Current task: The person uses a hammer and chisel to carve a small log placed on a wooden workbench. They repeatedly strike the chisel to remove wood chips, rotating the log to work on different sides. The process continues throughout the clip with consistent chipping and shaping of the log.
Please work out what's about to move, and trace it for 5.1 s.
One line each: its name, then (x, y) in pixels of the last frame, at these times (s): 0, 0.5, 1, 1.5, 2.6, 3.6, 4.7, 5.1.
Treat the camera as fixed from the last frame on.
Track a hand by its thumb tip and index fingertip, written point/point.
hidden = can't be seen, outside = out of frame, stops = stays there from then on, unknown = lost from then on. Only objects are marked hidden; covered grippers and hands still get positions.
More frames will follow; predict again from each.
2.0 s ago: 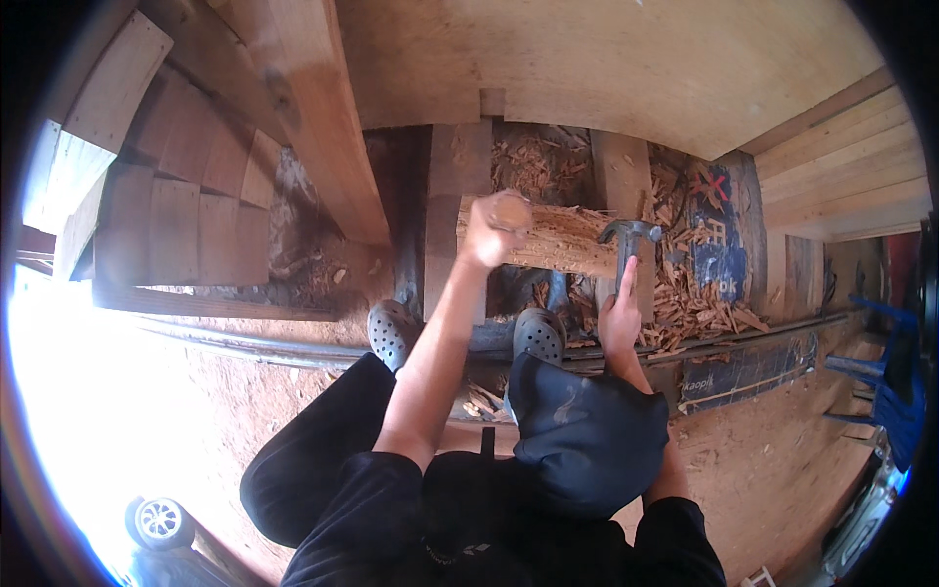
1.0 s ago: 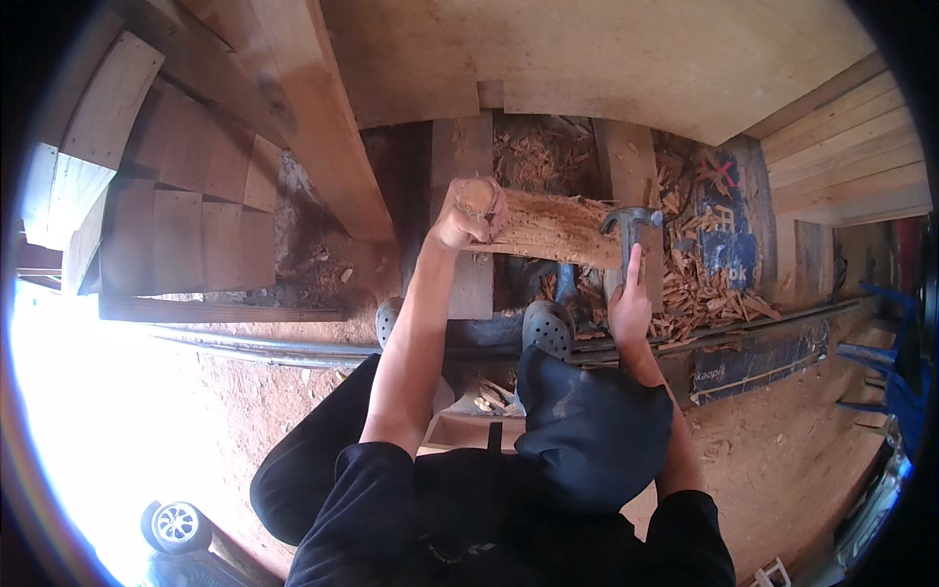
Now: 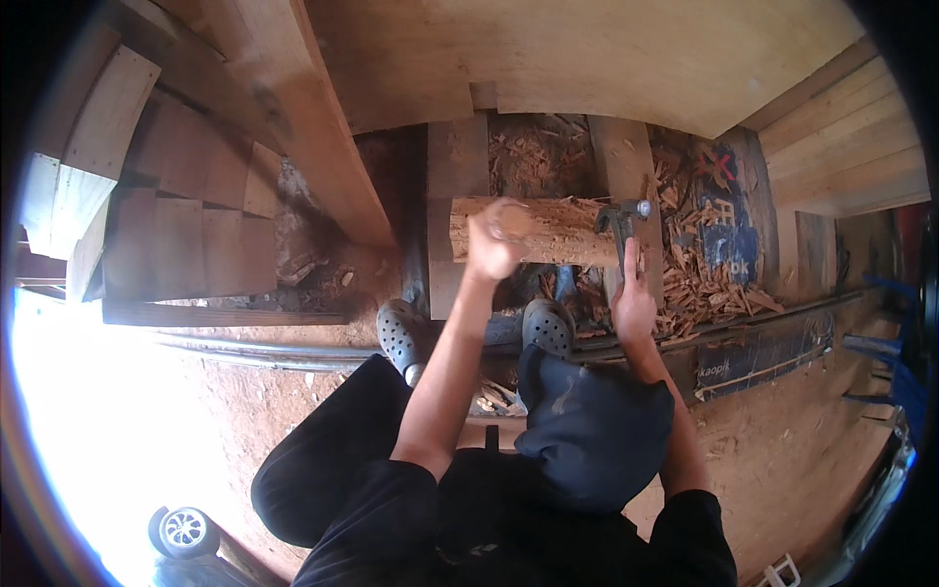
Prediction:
claw hammer: (622, 239) (619, 245) (582, 240) (621, 262) (576, 263) (587, 263) (627, 239) (647, 275)
wooden-handled chisel: (509, 225) (482, 226) (458, 218) (506, 228) (514, 236) (514, 236) (526, 234) (516, 220)
left hand: (524, 239)/(522, 214) (504, 252)/(499, 225) (464, 252)/(471, 225) (516, 252)/(521, 225) (536, 237)/(524, 211) (536, 237)/(525, 214) (534, 243)/(528, 217) (530, 228)/(526, 211)
right hand: (624, 286)/(637, 243) (610, 281)/(627, 259) (603, 285)/(605, 256) (619, 311)/(620, 298) (563, 303)/(575, 290) (593, 280)/(607, 269) (621, 265)/(629, 246) (637, 308)/(643, 293)

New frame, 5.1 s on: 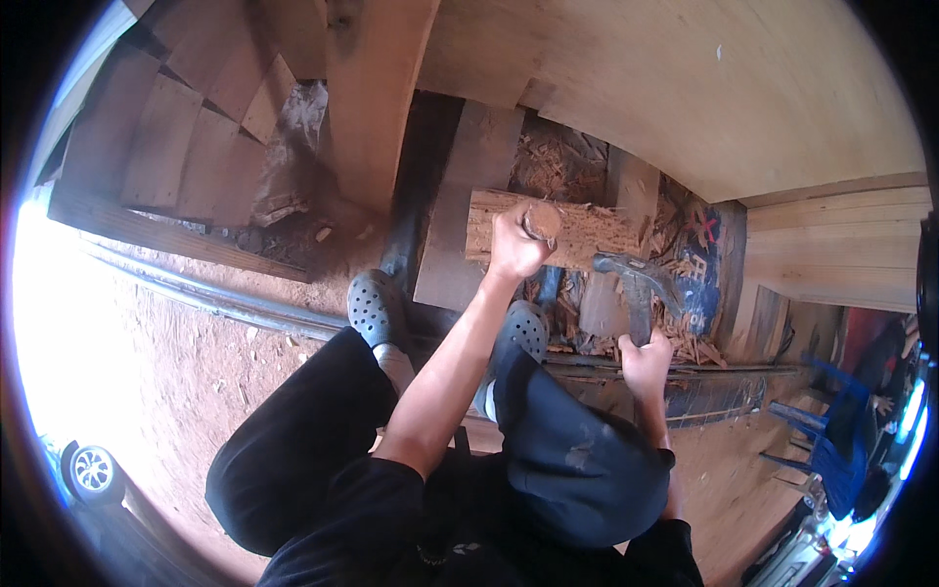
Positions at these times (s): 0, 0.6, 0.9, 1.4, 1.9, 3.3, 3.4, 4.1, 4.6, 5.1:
claw hammer: (640, 308) (606, 275) (598, 266) (594, 260) (593, 258) (583, 273) (583, 272) (588, 268) stops
wooden-handled chisel: (538, 225) (551, 227) (556, 225) (547, 217) (534, 222) (504, 221) (506, 220) (487, 216) (444, 224) (427, 213)
left hand: (551, 237)/(551, 219) (564, 240)/(559, 219) (581, 240)/(566, 215) (574, 243)/(564, 216) (560, 229)/(549, 214) (536, 236)/(523, 210) (539, 232)/(523, 206) (481, 234)/(481, 227) (428, 229)/(424, 223) (397, 146)/(399, 139)
right hand: (624, 336)/(631, 324) (599, 297)/(612, 300) (605, 277)/(609, 268) (599, 274)/(606, 260) (598, 276)/(608, 259) (590, 291)/(601, 272) (589, 293)/(600, 273) (592, 287)/(604, 266) stops

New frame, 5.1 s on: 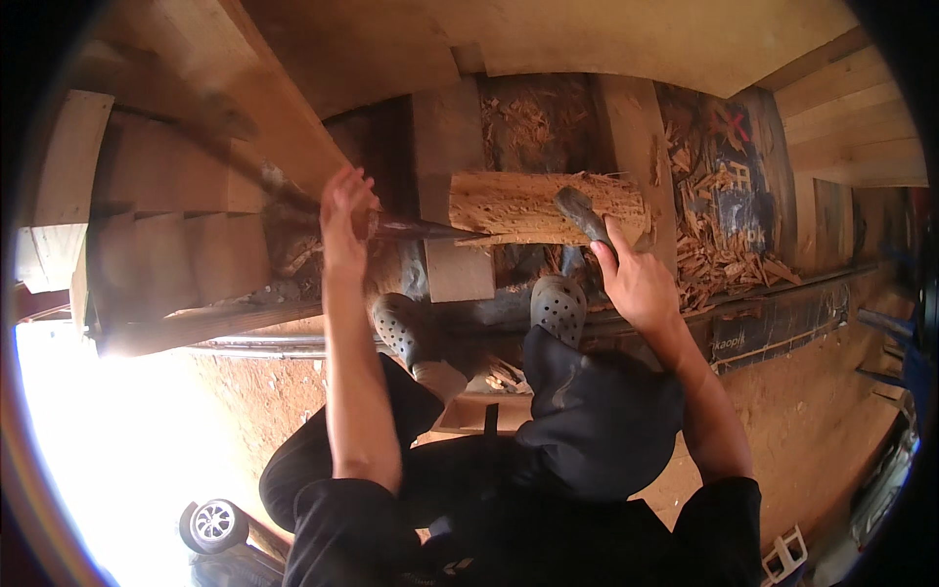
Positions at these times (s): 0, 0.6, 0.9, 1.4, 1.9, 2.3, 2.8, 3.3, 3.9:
claw hammer: (591, 225) (593, 224) (603, 224) (547, 171) (410, 199) (388, 200) (402, 211) (362, 203) (282, 91)
wooden-handled chisel: (399, 227) (415, 220) (408, 219) (428, 213) (428, 215) (437, 210) (443, 212) (447, 203) (457, 203)
left hand: (337, 185)/(349, 170) (436, 193)/(418, 206) (435, 200)/(418, 200) (458, 196)/(443, 208) (452, 198)/(433, 188) (454, 194)/(437, 187) (455, 195)/(443, 193) (464, 196)/(450, 193) (476, 198)/(462, 195)
right hand: (599, 247)/(613, 220) (599, 246)/(614, 221) (610, 246)/(625, 226) (549, 207)/(573, 188) (420, 220)/(399, 172) (406, 221)/(373, 173) (423, 213)/(398, 175) (392, 203)/(332, 180) (364, 191)/(314, 136)

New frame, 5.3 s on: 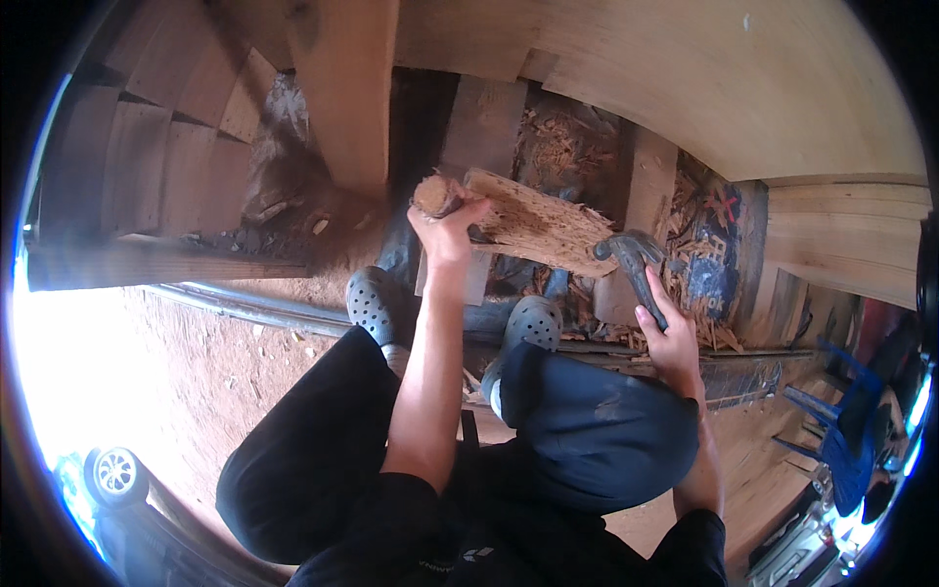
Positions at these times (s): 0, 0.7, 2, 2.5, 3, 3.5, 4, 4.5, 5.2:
claw hammer: (644, 288) (662, 305) (613, 246) (613, 247) (609, 249) (607, 261) (604, 254) (607, 254) (610, 249)
wooden-handled chisel: (445, 203) (437, 215) (481, 200) (476, 199) (475, 197) (472, 198) (471, 195) (473, 196) (477, 201)
small rough log: (537, 225) (563, 214) (567, 223) stops
left hand: (482, 205)/(460, 195) (451, 203)/(426, 194) (516, 207)/(499, 201) (516, 210)/(492, 194) (516, 195)/(494, 193) (513, 197)/(493, 194) (506, 191)/(490, 189) (509, 190)/(495, 188) (518, 214)/(494, 198)
right hand: (643, 308)/(652, 268) (660, 332)/(673, 296) (630, 283)/(624, 237) (631, 282)/(625, 238) (630, 286)/(622, 243) (619, 297)/(607, 251) (625, 291)/(614, 248) (625, 291)/(620, 246) (630, 285)/(621, 241)

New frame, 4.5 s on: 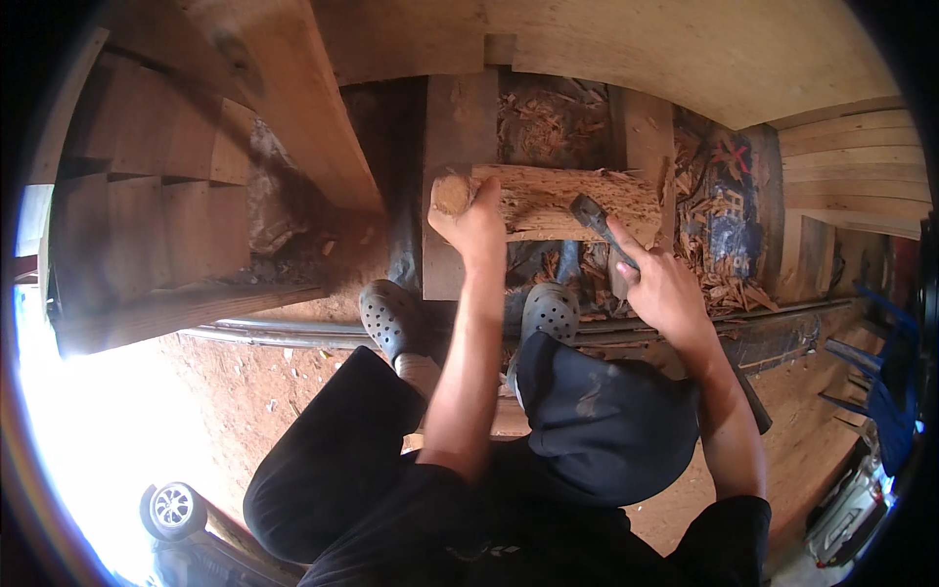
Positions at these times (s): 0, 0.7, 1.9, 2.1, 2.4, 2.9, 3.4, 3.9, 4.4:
wooden-handled chisel: (455, 197) (457, 202) (446, 216) (534, 198) (454, 207) (481, 202) (441, 217) (494, 212) (562, 235)
left hand: (491, 183)/(475, 185) (501, 208)/(473, 197) (474, 198)/(452, 198) (553, 204)/(544, 189) (483, 205)/(461, 201) (508, 207)/(492, 203) (464, 198)/(449, 196) (522, 210)/(504, 195) (497, 216)/(498, 211)
right hand: (629, 268)/(617, 222) (633, 261)/(616, 217) (627, 265)/(615, 218) (633, 263)/(618, 220) (630, 265)/(615, 220) (615, 262)/(598, 217) stops

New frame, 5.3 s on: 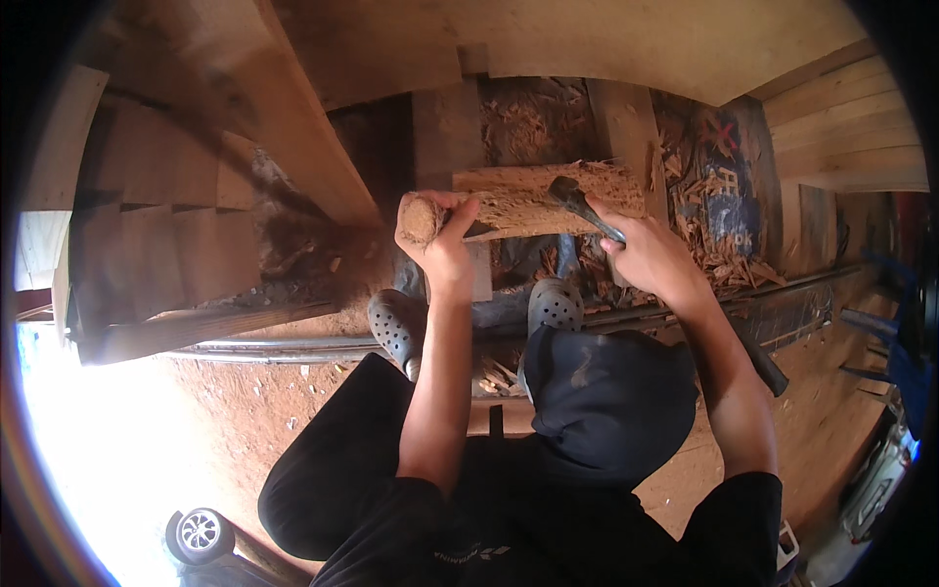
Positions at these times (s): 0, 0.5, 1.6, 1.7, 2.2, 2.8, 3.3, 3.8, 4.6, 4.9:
claw hammer: (591, 216) (591, 216) (595, 219) (595, 220) (597, 221) (596, 221) (599, 227) (652, 242) (615, 255) (689, 224)
wooden-handled chisel: (433, 222) (447, 213) (462, 220) (463, 216) (462, 222) (468, 221) (483, 204) (520, 200) (522, 213) (544, 207)
left hand: (468, 206)/(445, 208) (491, 202)/(467, 198) (509, 204)/(483, 202) (511, 205)/(485, 199) (506, 208)/(486, 203) (515, 208)/(493, 206) (525, 210)/(506, 200) (552, 204)/(531, 191) (548, 219)/(538, 190) (556, 213)/(545, 185)
right hand: (612, 240)/(593, 197) (613, 248)/(598, 203) (612, 249)/(598, 203) (613, 249)/(600, 204) (613, 248)/(600, 203) (612, 251)/(600, 202) (612, 260)/(606, 209) (642, 287)/(647, 262) (603, 293)/(625, 253) (676, 280)/(682, 235)

